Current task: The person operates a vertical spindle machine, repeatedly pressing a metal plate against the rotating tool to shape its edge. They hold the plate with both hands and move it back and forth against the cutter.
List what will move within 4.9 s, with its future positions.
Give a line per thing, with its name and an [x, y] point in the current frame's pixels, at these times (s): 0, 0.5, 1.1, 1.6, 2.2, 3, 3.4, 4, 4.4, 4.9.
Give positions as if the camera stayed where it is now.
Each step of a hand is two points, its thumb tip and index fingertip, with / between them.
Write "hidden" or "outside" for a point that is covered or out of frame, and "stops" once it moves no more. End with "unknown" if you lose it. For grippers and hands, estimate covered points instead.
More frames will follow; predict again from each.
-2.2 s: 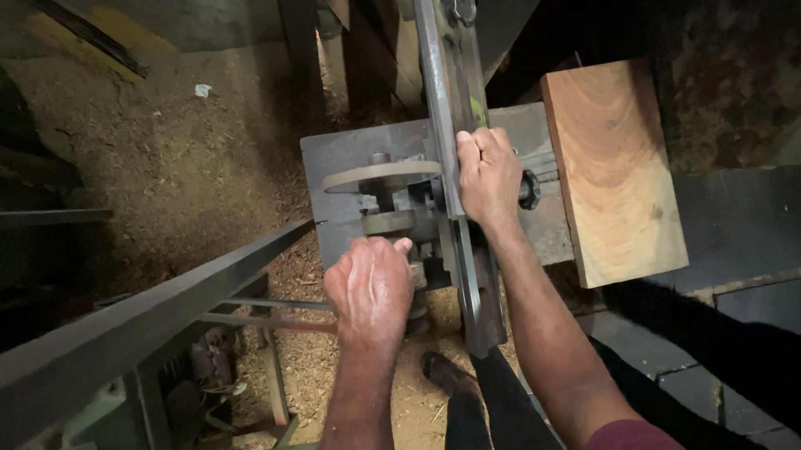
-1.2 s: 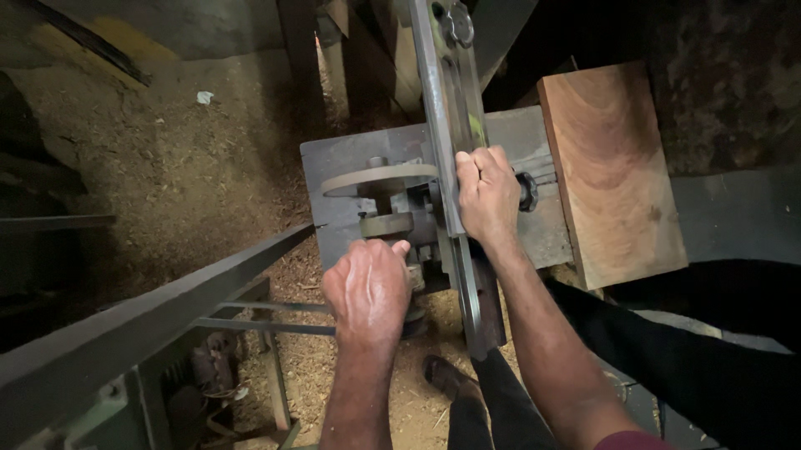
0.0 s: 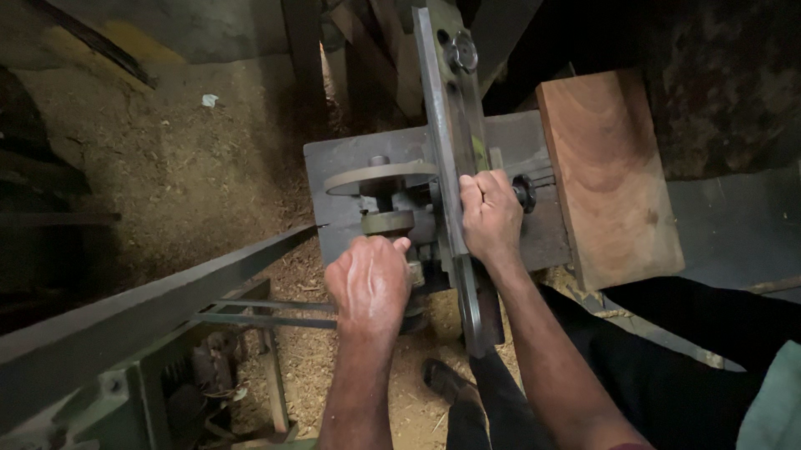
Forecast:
long metal sliding carriage with clamped blade: [462, 130] [460, 137] [460, 147] [463, 159] [462, 174] [469, 198] [471, 210] [472, 229] [475, 249] [480, 280]
left hand: [404, 244]/[384, 276] [402, 242]/[382, 275] [400, 241]/[383, 274] [403, 237]/[380, 267] [397, 241]/[379, 276] [401, 241]/[381, 274] [401, 239]/[380, 274] [399, 237]/[377, 267] [399, 232]/[376, 258] [400, 239]/[377, 269]
right hand: [468, 178]/[472, 195] [465, 186]/[470, 199] [465, 199]/[468, 210] [466, 212]/[472, 223] [466, 230]/[470, 241] [474, 257]/[479, 268] [476, 268]/[480, 278] [477, 289]/[482, 299] [481, 310]/[486, 318] [485, 341]/[491, 352]

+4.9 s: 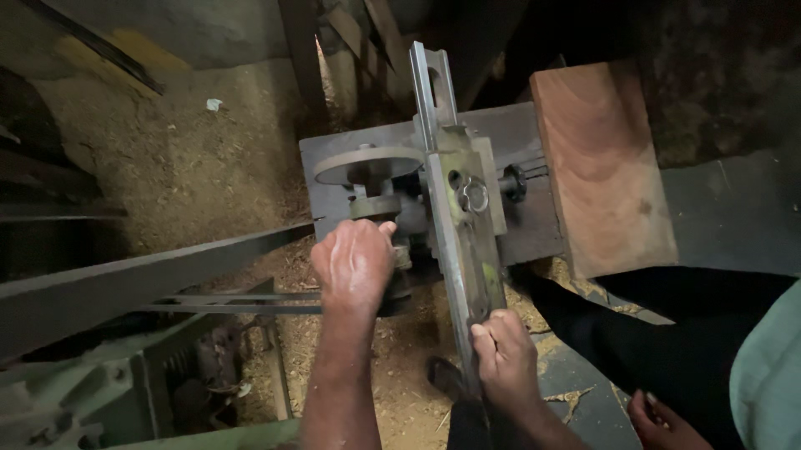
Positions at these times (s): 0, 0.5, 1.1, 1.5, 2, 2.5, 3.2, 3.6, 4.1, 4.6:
long metal sliding carriage with clamped blade: [473, 267] [476, 283] [469, 286] [470, 281] [468, 275] [466, 270] [446, 286] [424, 261] stops
left hand: [392, 228]/[370, 258] [390, 227]/[369, 250] [388, 226]/[367, 242] [390, 229]/[367, 248] [386, 233]/[362, 258] [387, 237]/[361, 261] [365, 308]/[342, 318] [336, 413]/[304, 404] [340, 399]/[309, 403] [340, 404]/[311, 408]
right hand: [478, 328]/[484, 338] [480, 345]/[485, 354] [470, 324]/[486, 285] [471, 321]/[488, 281] [470, 314]/[485, 275] [468, 308]/[482, 269] [443, 320]/[456, 281] [421, 301]/[438, 265] [423, 293]/[441, 258] [424, 291]/[441, 256]

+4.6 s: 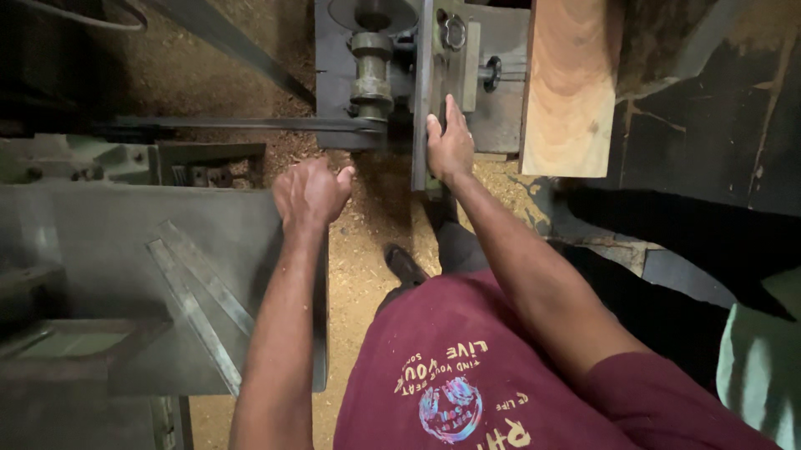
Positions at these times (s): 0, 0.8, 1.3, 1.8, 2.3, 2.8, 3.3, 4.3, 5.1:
long metal sliding carriage with clamped blade: [441, 87] [443, 84] [444, 84] [444, 82] [444, 78] [445, 77] [449, 69] [460, 70] [450, 50]
left hand: [350, 170]/[327, 173] [352, 175]/[327, 181] [354, 175]/[329, 178] [353, 178]/[330, 182] [352, 180]/[330, 189] [353, 182]/[331, 188] [351, 186]/[330, 189] [356, 182]/[336, 178] [355, 187]/[335, 189]
right hand: [431, 118]/[453, 94] [434, 113]/[456, 89] [436, 110]/[458, 88] [438, 107]/[460, 84] [437, 105]/[460, 81] [437, 102]/[459, 78] [439, 102]/[462, 77] [446, 84]/[472, 57] [436, 87]/[459, 63]

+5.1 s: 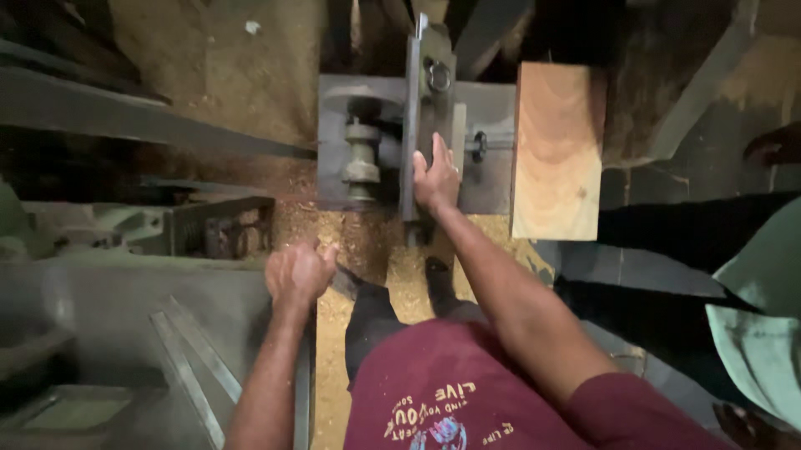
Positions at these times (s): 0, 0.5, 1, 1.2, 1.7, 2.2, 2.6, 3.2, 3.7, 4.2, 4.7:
long metal sliding carriage with clamped blade: [431, 121] [429, 124] [433, 122] [435, 122] [436, 117] [438, 113] [437, 107] [427, 97] [431, 92] [445, 108] [442, 113]
right hand: [417, 154]/[439, 132] [418, 154]/[439, 133] [423, 153]/[444, 133] [425, 153]/[447, 133] [427, 145]/[448, 125] [428, 140]/[449, 121] [427, 137]/[449, 119] [416, 126]/[437, 107] [417, 124]/[439, 103] [436, 121]/[459, 102] [436, 118]/[459, 98]

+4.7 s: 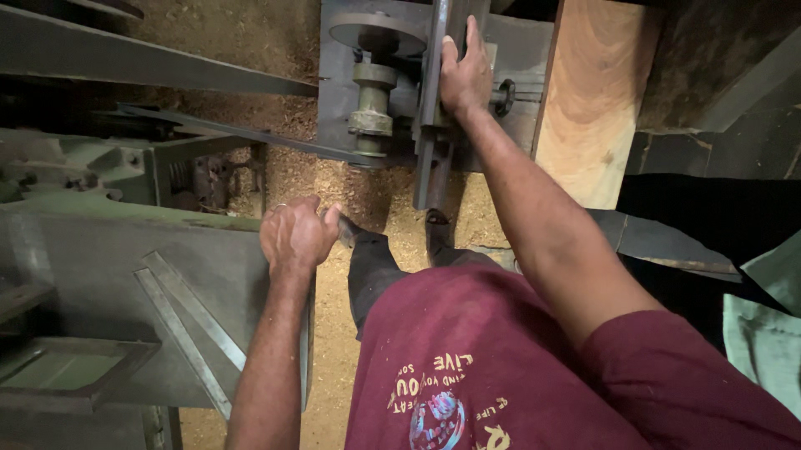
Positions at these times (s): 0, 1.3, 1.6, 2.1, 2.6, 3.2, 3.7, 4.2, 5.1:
long metal sliding carriage with clamped blade: [456, 34] [454, 29] [454, 29] [458, 26] [462, 20] [462, 16] [463, 16] [463, 12] hidden
right hand: [448, 40]/[476, 15] [452, 23]/outside [454, 17]/outside [459, 10]/outside [463, 4]/outside outside outside outside unknown

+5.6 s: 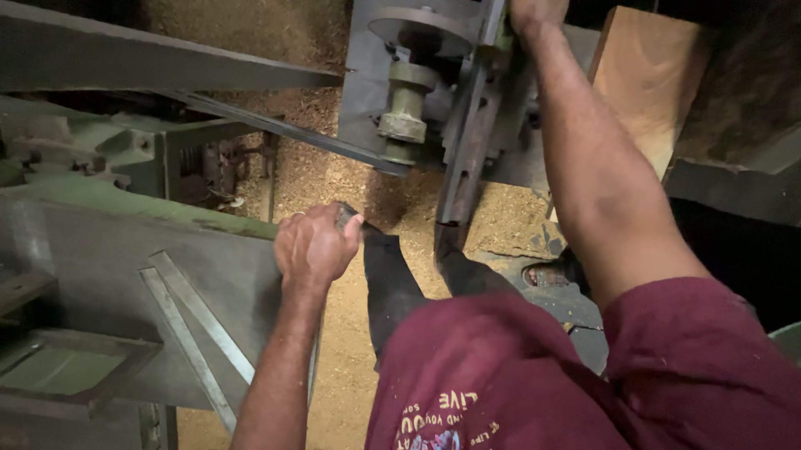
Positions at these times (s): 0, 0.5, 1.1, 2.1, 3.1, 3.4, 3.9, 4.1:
long metal sliding carriage with clamped blade: hidden outside outside [474, 129] [472, 138] [469, 128] [470, 134] [480, 130]
left hand: [356, 217]/[337, 209] [356, 213]/[336, 213] [353, 206]/[326, 203] [371, 180]/[338, 171] [379, 174]/[347, 166] [371, 169]/[338, 164] [372, 175]/[341, 170] [376, 181]/[344, 181]

